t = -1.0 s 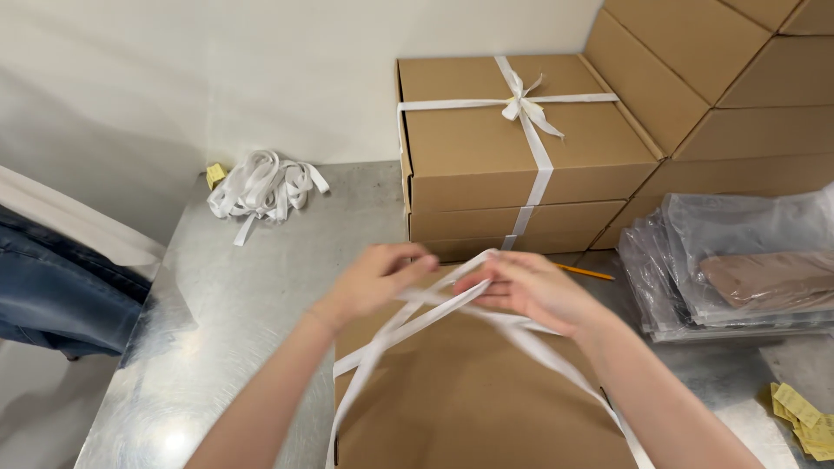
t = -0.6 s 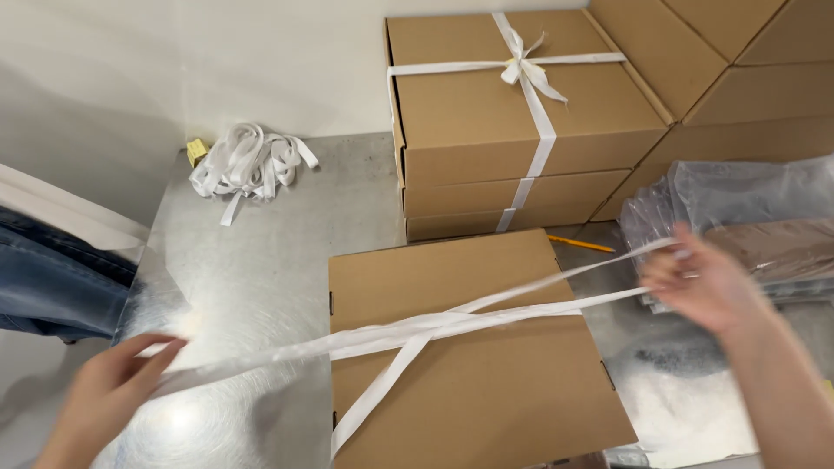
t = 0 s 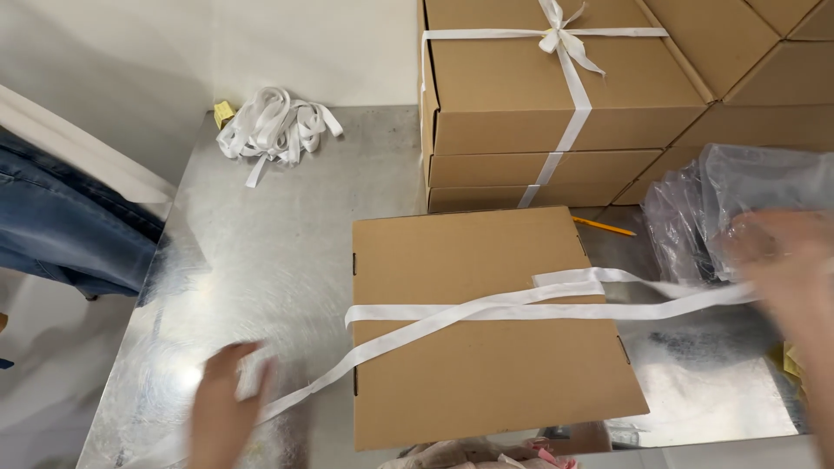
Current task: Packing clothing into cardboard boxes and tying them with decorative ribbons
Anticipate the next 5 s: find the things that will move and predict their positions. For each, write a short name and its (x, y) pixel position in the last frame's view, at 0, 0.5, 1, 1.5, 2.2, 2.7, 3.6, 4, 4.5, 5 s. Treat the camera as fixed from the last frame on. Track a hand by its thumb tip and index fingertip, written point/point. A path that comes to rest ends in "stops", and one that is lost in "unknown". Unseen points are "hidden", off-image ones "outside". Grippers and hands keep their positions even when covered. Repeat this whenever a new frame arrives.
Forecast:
flat brown cardboard box: (485, 320) (485, 320) (485, 320) (485, 320) (485, 320) (485, 320) (503, 339) (493, 325) (516, 230) (567, 343)
long white ribbon: (476, 309) (481, 309) (484, 315) (488, 313) (486, 296) (492, 313) (503, 331) (506, 314) (535, 192) (563, 337)
left hand: (267, 365)/(256, 347) (437, 322)/(421, 319) (443, 362)/(444, 384) (498, 444)/(512, 448) (513, 442)/(528, 449) outside/(523, 467) outside outside outside outside
right hand: (679, 255)/(673, 237) (540, 313)/(545, 314) (559, 289)/(561, 293) (501, 206)/(502, 208) (462, 196)/(462, 202) (472, 228)/(466, 232) (488, 253)/(477, 263) (480, 227)/(457, 223) (527, 130)/(514, 127) (587, 230)/(582, 232)

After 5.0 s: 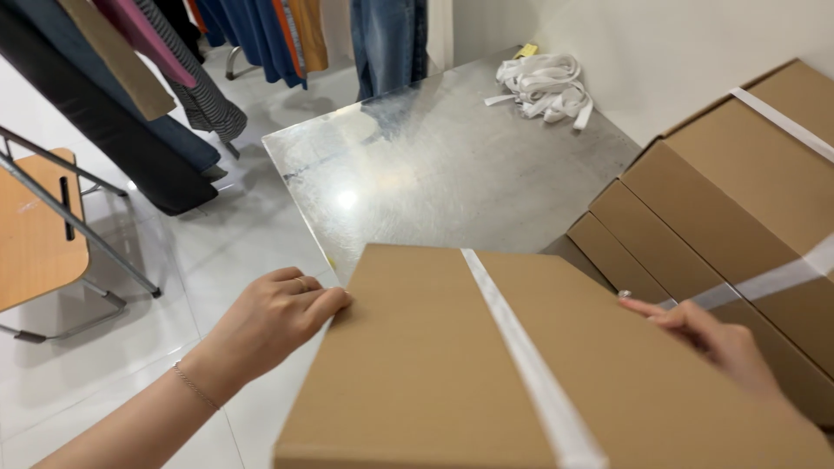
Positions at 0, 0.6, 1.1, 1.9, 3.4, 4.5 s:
flat brown cardboard box: (521, 358) (469, 320) stops
long white ribbon: (524, 352) (475, 320) (475, 319) (471, 332) (472, 349) (475, 317)
left hand: (307, 295)/(332, 304) (304, 313)/(330, 302) (286, 239)/(296, 221) (535, 348)/(546, 358) (441, 315)/(433, 336) (456, 303)/(446, 303)
right hand: (656, 350)/(649, 346) (621, 354)/(601, 339) (602, 348)/(598, 327) (595, 372)/(571, 355) (491, 382)/(477, 373) (698, 372)/(702, 371)

